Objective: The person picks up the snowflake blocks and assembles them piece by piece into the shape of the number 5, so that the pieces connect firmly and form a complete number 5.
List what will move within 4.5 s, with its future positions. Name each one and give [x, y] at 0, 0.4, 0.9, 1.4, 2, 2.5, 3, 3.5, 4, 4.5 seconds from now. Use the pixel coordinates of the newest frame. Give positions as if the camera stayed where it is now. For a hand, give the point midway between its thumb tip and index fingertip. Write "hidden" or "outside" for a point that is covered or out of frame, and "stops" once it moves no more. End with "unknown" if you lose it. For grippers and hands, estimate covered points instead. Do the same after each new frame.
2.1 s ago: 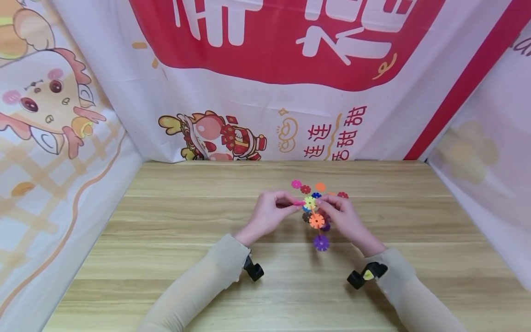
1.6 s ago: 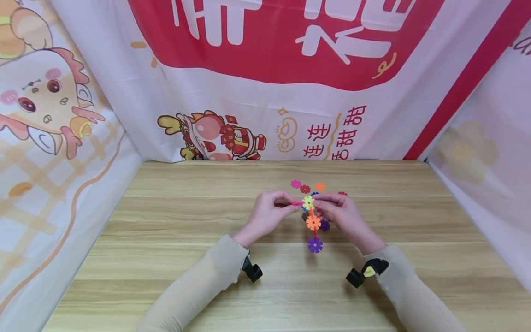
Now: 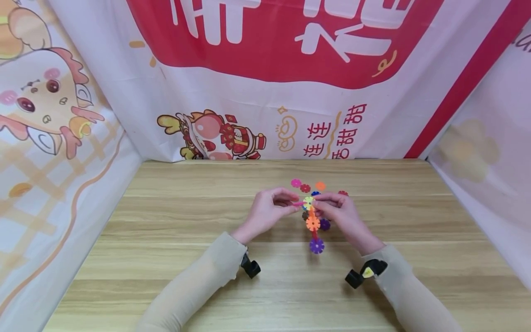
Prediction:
multicolored snowflake block assembly: [313, 223] [320, 223] [322, 224] [323, 224] [324, 225] [325, 223] [322, 225] stops
pink snowflake block: [299, 203] [307, 204] [309, 206] [309, 206] [311, 206] [311, 204] [309, 206] stops
pink snowflake block: [296, 183] [296, 183] [297, 183] [297, 184] [299, 185] [301, 188] [297, 205] stops
left hand: [295, 203] [292, 186] [294, 179] [294, 184] [297, 184] [297, 185] [293, 202] [290, 206] stops
right hand: [308, 199] [316, 200] [318, 201] [318, 201] [320, 201] [320, 199] [319, 201] [317, 204] [312, 201] [307, 204]

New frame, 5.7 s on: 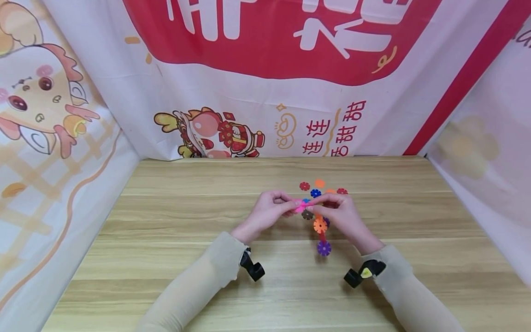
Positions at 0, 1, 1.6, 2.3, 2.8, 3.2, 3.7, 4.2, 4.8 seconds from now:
multicolored snowflake block assembly: [320, 225] [330, 224] [332, 225] [334, 223] [332, 224] [329, 227] stops
pink snowflake block: [308, 205] [320, 203] [321, 202] [324, 201] [322, 202] [318, 205] [315, 206] stops
pink snowflake block: [300, 207] [310, 203] [311, 203] [313, 202] [311, 203] [308, 207] stops
light blue snowflake block: [306, 200] hidden hidden [303, 197] [295, 202] [295, 206] stops
left hand: [293, 203] [302, 196] [303, 202] [298, 200] [291, 205] [291, 209] stops
right hand: [305, 204] [317, 201] [317, 202] [320, 200] [318, 202] [315, 205] [308, 204] [302, 206] [301, 209]

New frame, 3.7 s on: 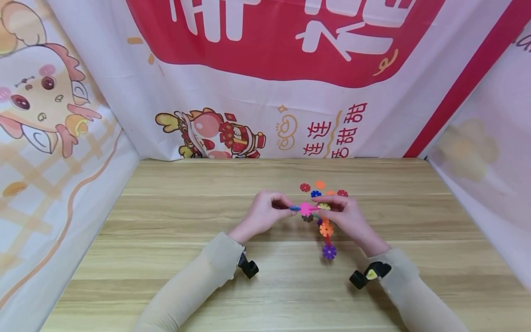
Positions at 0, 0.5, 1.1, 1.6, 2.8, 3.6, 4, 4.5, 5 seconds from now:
multicolored snowflake block assembly: [326, 230] [326, 229] [329, 231] [328, 232] [344, 226] [345, 225] [345, 226] [342, 229] [337, 234]
pink snowflake block: [315, 207] [316, 209] [316, 210] [316, 211] [335, 203] [335, 202] [335, 203] [331, 206] [326, 212]
pink snowflake block: [306, 209] [307, 209] [307, 211] [307, 212] [325, 203] [326, 202] [326, 202] [322, 206] [316, 212]
light blue snowflake block: [295, 208] [296, 208] [296, 210] [297, 211] [314, 202] [315, 200] [314, 201] [310, 205] [306, 212]
brown snowflake block: [308, 218] [308, 218] [308, 218] [308, 218] [308, 218] [306, 215] [301, 212] [295, 213] [293, 213]
left hand: [291, 211] [292, 210] [292, 213] [292, 213] [300, 211] [301, 216] [297, 213] [292, 210] [288, 209]
right hand: [309, 205] [303, 208] [302, 211] [302, 211] [319, 204] [321, 202] [321, 202] [317, 206] [311, 212]

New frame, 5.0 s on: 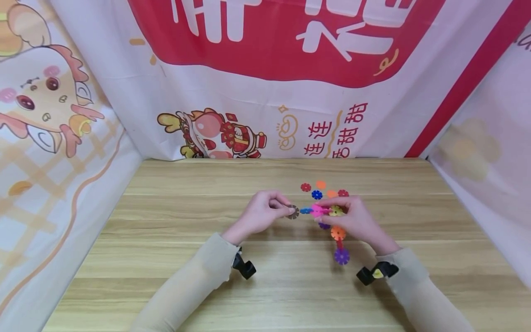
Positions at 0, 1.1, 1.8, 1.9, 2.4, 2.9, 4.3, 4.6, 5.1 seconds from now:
multicolored snowflake block assembly: [338, 233] [333, 237] [329, 236] [330, 236] [325, 234] [317, 218] [284, 186] [275, 187] [273, 183]
pink snowflake block: [326, 211] hidden hidden hidden hidden [309, 202] [268, 193] [261, 194] [257, 187]
pink snowflake block: [317, 211] hidden hidden hidden hidden [300, 202] [268, 200] [261, 200] [256, 194]
light blue snowflake block: [306, 211] [302, 212] [301, 210] [302, 210] [302, 210] [290, 203] [268, 210] [262, 210] [253, 201]
brown snowflake block: [293, 212] [293, 213] [294, 212] [294, 212] [293, 209] [281, 204] [267, 217] [262, 217] [252, 208]
left hand: [289, 209] [290, 208] [290, 206] [290, 206] [289, 208] [278, 202] [261, 220] [257, 219] [249, 210]
right hand: [312, 211] [303, 213] [302, 211] [302, 211] [301, 210] [306, 208] [298, 183] [289, 183] [285, 184]

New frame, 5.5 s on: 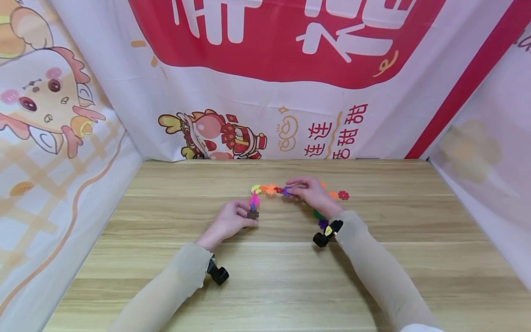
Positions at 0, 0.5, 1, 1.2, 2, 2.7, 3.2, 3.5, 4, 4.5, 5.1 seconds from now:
green snowflake block: [318, 214] [318, 214] [318, 214] [318, 214] [319, 213] [307, 213] [292, 211] [280, 212] [268, 214] stops
right hand: [283, 187] [282, 186] [295, 181] [305, 183] [314, 212] [302, 211] [290, 209] [279, 211] [267, 214] stops

